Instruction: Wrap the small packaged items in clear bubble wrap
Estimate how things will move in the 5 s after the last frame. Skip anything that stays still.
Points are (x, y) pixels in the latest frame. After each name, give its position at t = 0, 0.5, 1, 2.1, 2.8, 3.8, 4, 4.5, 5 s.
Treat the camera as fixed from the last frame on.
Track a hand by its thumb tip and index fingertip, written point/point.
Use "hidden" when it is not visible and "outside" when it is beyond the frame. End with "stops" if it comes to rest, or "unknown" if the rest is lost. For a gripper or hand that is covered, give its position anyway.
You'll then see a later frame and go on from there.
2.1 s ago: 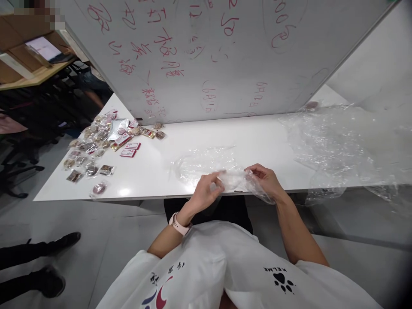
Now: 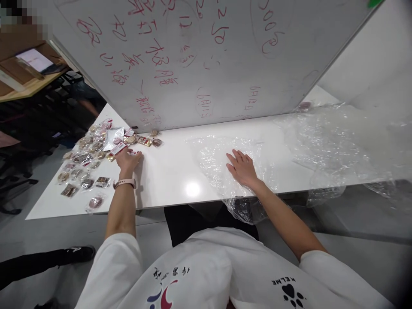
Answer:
red and white packets: (119, 149) (246, 176) (234, 183) (237, 183) (241, 186) (235, 182) (235, 182) (233, 185) (232, 180)
left hand: (142, 152)/(135, 150) (249, 181)/(248, 170) (211, 212)/(210, 194) unknown
right hand: (228, 164)/(227, 156) (243, 147)/(239, 141) (286, 178)/(277, 179) (248, 186)/(241, 181) (251, 184)/(245, 177) (263, 218)/(251, 216) (265, 204)/(259, 212) (238, 188)/(236, 178) (241, 184)/(238, 177)

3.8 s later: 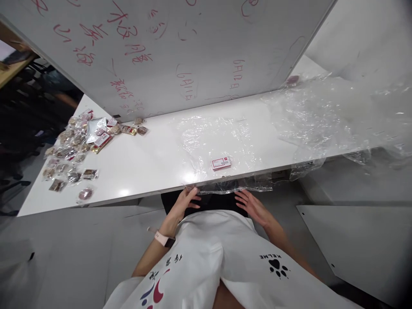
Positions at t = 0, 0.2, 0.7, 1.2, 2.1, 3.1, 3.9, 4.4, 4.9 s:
clear plastic wrap sheet: (220, 153) (218, 154) (215, 146) (215, 145) (212, 152) (221, 150) (225, 149) (224, 145) (220, 147)
left hand: (198, 190)/(200, 192) (196, 183)/(202, 194) (210, 169)/(207, 158) (211, 166)/(209, 162) (209, 163)/(206, 163) (220, 164)/(218, 149) (221, 162)/(225, 157) (219, 164)/(225, 157) (219, 165)/(220, 161)
right hand: (248, 194)/(238, 194) (248, 180)/(243, 188) (224, 169)/(221, 159) (226, 164)/(224, 158) (220, 162)/(222, 163) (217, 161)/(212, 159) (225, 162)/(233, 144) (258, 128)/(256, 126) (221, 159)/(216, 155)

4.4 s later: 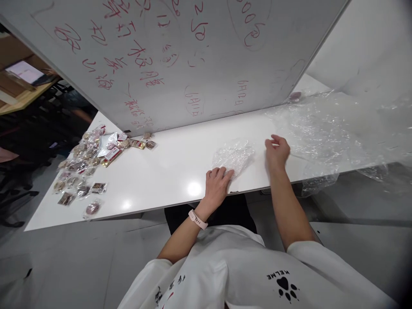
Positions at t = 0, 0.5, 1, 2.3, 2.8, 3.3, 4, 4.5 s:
clear plastic wrap sheet: (232, 160) (228, 162) (224, 164) (221, 156) (294, 104) (292, 94) hidden hidden
red and white packets: hidden hidden (225, 172) (221, 156) (294, 104) (292, 94) hidden hidden
clear plastic wrap sheet: hidden hidden hidden hidden hidden hidden (267, 140) (210, 172)
left hand: (226, 179)/(233, 171) (226, 180)/(228, 176) (223, 174)/(223, 167) (219, 157)/(220, 157) (221, 151)/(223, 148) (221, 154)/(223, 151) (201, 143)/(199, 139) (190, 181)/(190, 180)
right hand: (265, 143)/(262, 141) (229, 174)/(223, 170) (228, 175)/(224, 167) (218, 161)/(217, 148) (293, 110)/(299, 100) (289, 89)/(296, 83) (225, 155)/(224, 159) (229, 172)/(231, 157)

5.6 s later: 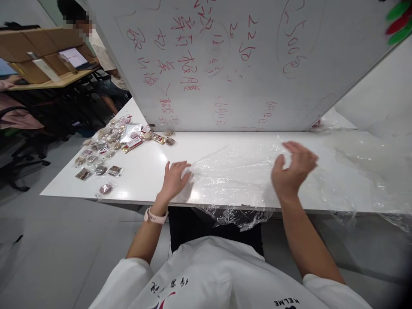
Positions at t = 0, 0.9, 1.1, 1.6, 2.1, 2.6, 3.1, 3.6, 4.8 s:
clear plastic wrap sheet: (232, 180) (232, 180) (232, 180) (232, 180) (232, 180) (225, 182) (232, 174) (226, 173) (227, 167)
small brown snack packets: (169, 137) (165, 133) (169, 133) (185, 135) (229, 190) (225, 186) (225, 186) (225, 186) (225, 170)
left hand: (190, 171)/(192, 165) (170, 135)/(173, 131) (174, 134)/(171, 131) (183, 139)/(187, 134) (241, 207)/(238, 181) (196, 220)/(199, 218) (202, 188)/(205, 203) (215, 192)/(219, 179) (220, 164)/(217, 163)
right hand: (280, 157)/(281, 144) (223, 177)/(221, 167) (223, 176)/(220, 167) (226, 171)/(223, 164) (238, 159)/(234, 156) (262, 227)/(256, 225) (254, 191)/(245, 177) (229, 199)/(224, 180) (234, 164)/(235, 162)

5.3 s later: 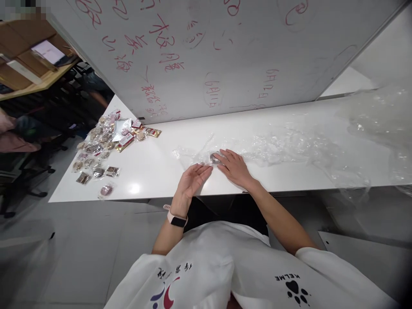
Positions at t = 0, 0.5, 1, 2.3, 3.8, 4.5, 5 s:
clear plastic wrap sheet: (216, 156) (227, 153) (227, 155) (224, 148) (328, 93) hidden hidden
small brown snack packets: (217, 159) (227, 159) (227, 159) (224, 149) (328, 93) hidden hidden
clear plastic wrap sheet: (306, 152) (306, 152) (306, 152) (306, 152) (306, 152) (255, 154) (220, 156)
left hand: (201, 163)/(208, 165) (228, 163)/(229, 151) (223, 163)/(228, 161) (215, 147)/(221, 139) (238, 149)/(242, 146) (219, 127)/(218, 129) unknown
right hand: (218, 165)/(214, 155) (225, 167)/(216, 161) (235, 162)/(227, 155) (224, 145)/(223, 133) (328, 92)/(327, 98) (294, 76)/(287, 84) (273, 110)/(267, 120)

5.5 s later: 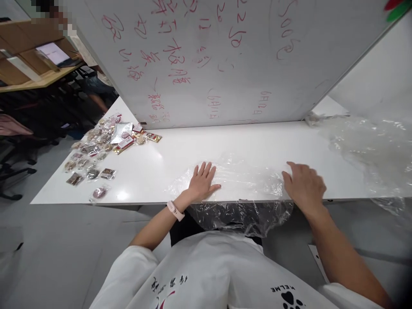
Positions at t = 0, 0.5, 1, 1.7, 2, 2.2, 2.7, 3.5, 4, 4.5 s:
clear plastic wrap sheet: (235, 191) (231, 177) stops
long gold and red snack packets: (153, 136) (153, 136) (153, 136) (157, 138) (158, 136) (140, 127) (127, 147) (175, 156) (181, 156) (195, 155)
left hand: (221, 186)/(218, 169) (193, 146)/(193, 139) unknown
right hand: (282, 170)/(281, 165) (232, 153)/(232, 146) (235, 146)/(237, 141) stops

